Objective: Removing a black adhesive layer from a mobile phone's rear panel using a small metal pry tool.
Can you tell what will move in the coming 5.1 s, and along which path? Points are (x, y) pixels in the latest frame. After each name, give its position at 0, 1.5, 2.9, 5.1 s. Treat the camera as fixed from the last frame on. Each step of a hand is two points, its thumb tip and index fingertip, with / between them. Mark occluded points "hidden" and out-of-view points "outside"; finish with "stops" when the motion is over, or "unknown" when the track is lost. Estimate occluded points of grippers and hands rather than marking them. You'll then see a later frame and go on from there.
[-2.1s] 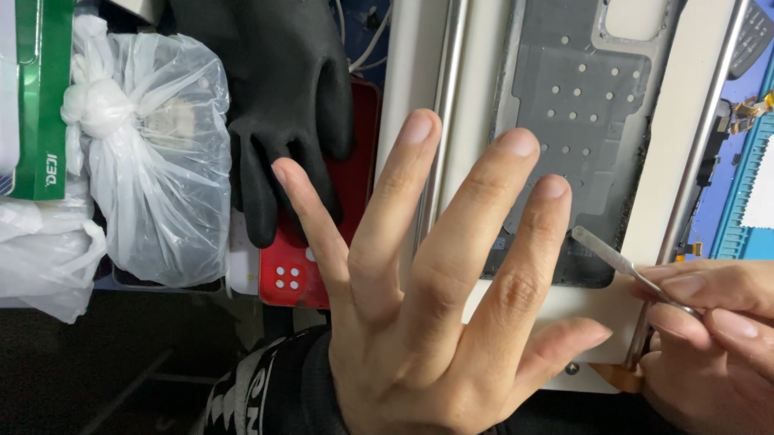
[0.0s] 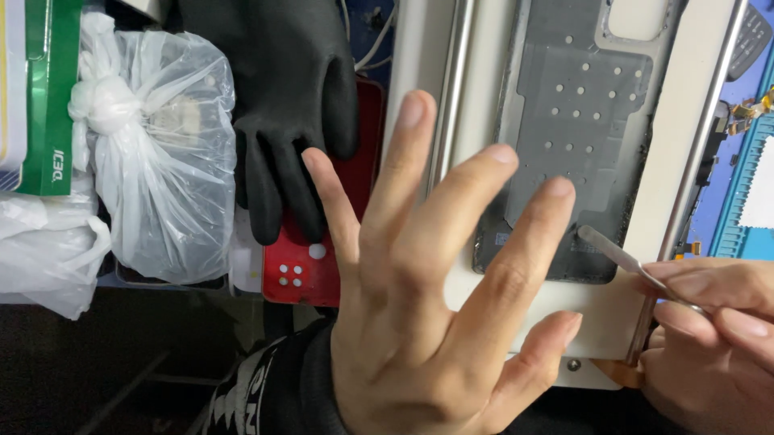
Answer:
left hand: (574, 309)/(564, 196) (502, 321)/(546, 192) (506, 342)/(555, 248) (565, 273)/(562, 251)
right hand: (709, 301)/(672, 294) (704, 287)/(704, 291) (724, 319)/(671, 298) unknown

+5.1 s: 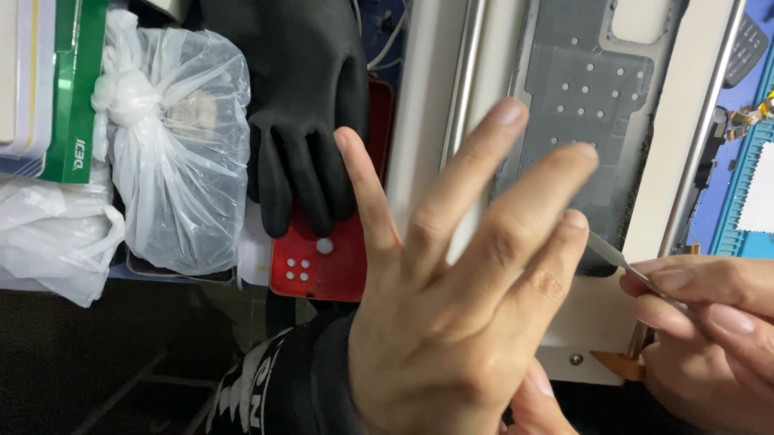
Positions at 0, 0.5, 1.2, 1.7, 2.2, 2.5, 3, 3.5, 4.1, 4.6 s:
small metal pry tool: hidden (644, 268) (656, 289) (637, 275) (629, 272) (630, 271) (634, 274) (645, 273) (635, 271) (631, 266)
left hand: (576, 263)/(572, 243) (553, 304)/(583, 207) (480, 298)/(566, 166) (513, 304)/(588, 201) (516, 314)/(584, 232) (518, 348)/(587, 226) (533, 333)/(603, 204) (515, 304)/(599, 186) (518, 299)/(577, 236) (532, 313)/(571, 234)

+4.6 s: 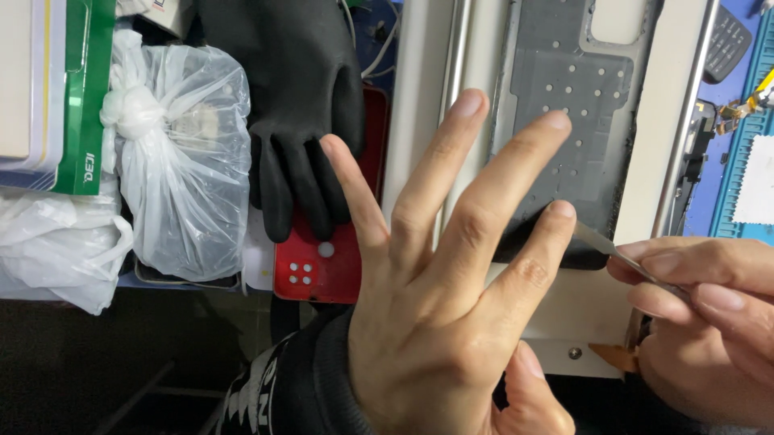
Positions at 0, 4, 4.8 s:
left hand: (525, 310)/(562, 231) (548, 334)/(575, 209) (494, 296)/(546, 198)

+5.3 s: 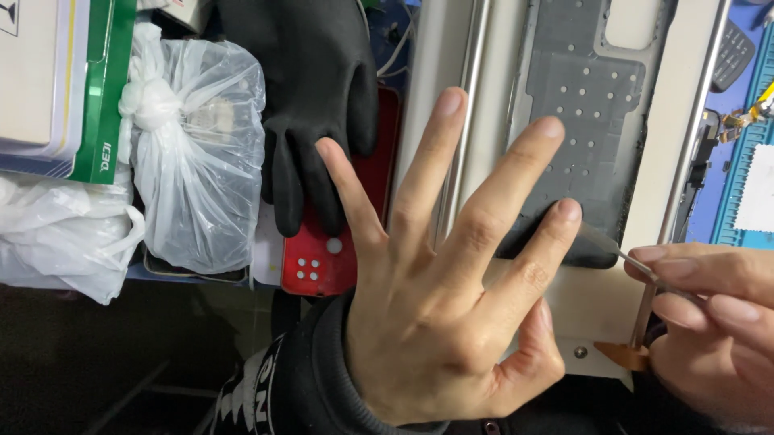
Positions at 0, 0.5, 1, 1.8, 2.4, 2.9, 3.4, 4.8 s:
small metal pry tool: (636, 263) (637, 256) (644, 248) (706, 274) (635, 259) (638, 254) (651, 239) (635, 262)
left hand: (526, 304)/(569, 221) (561, 316)/(560, 219) (581, 294)/(559, 226) (482, 280)/(559, 186) (514, 294)/(555, 196) (533, 337)/(562, 225) (562, 316)/(553, 224) (512, 278)/(552, 181)
right hand: (691, 295)/(692, 273) (741, 283)/(691, 263) (730, 268)/(710, 279) (714, 267)/(699, 269) (707, 287)/(705, 275) (693, 289)/(729, 280) (704, 264)/(751, 264) (710, 277)/(687, 272)

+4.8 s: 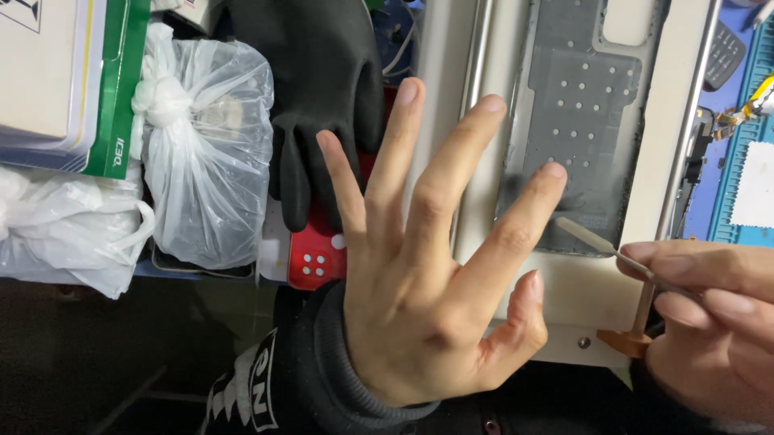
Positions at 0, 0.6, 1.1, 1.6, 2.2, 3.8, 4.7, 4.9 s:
small metal pry tool: (633, 262) (630, 251) (638, 244) (638, 243) (642, 266) (638, 251) (661, 259) (666, 261)
left hand: (515, 276)/(555, 180) (525, 274)/(561, 219) (537, 305)/(528, 235) (535, 305)/(577, 172) (480, 271)/(546, 174) (472, 281)/(439, 113) (521, 254)/(538, 174) (533, 265)/(540, 177)
right hand: (706, 277)/(683, 272) (681, 292)/(688, 267) (722, 264)/(725, 259) (703, 289)/(713, 288) (705, 280)/(687, 286) (708, 283)/(684, 284) unknown

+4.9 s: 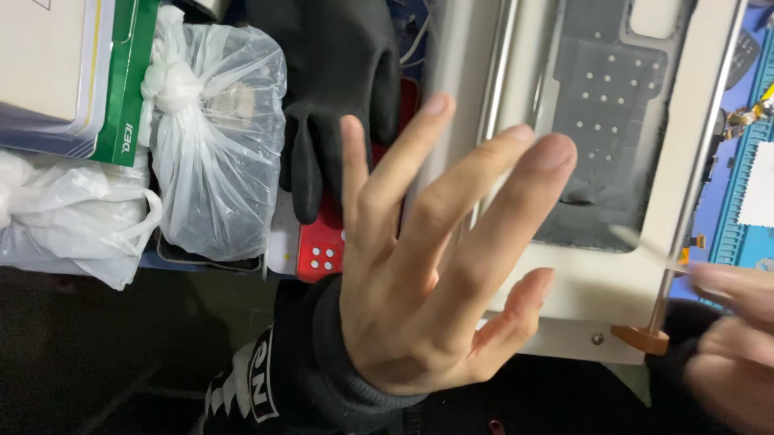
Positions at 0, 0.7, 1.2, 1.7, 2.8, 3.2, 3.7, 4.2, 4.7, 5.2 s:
small metal pry tool: (671, 263) (634, 258) (642, 273) (634, 269) (631, 268) (626, 262) (631, 264) (647, 277) (636, 263) (631, 260)
left hand: (543, 265)/(556, 173) (560, 278)/(566, 178) (562, 284)/(566, 182) (560, 283)/(557, 177) (569, 283)/(572, 187) (583, 294)/(550, 210) (524, 311)/(511, 314) (540, 281)/(598, 192) (502, 275)/(583, 178) (510, 286)/(552, 203)
right hand: (730, 243)/(722, 224) (721, 302)/(681, 289) (716, 318)/(670, 283) (717, 323)/(678, 292) (706, 311)/(673, 289) (695, 301)/(667, 284) (724, 325)/(679, 289) (728, 319)/(669, 291) (719, 314)/(679, 293) (714, 310)/(672, 285)

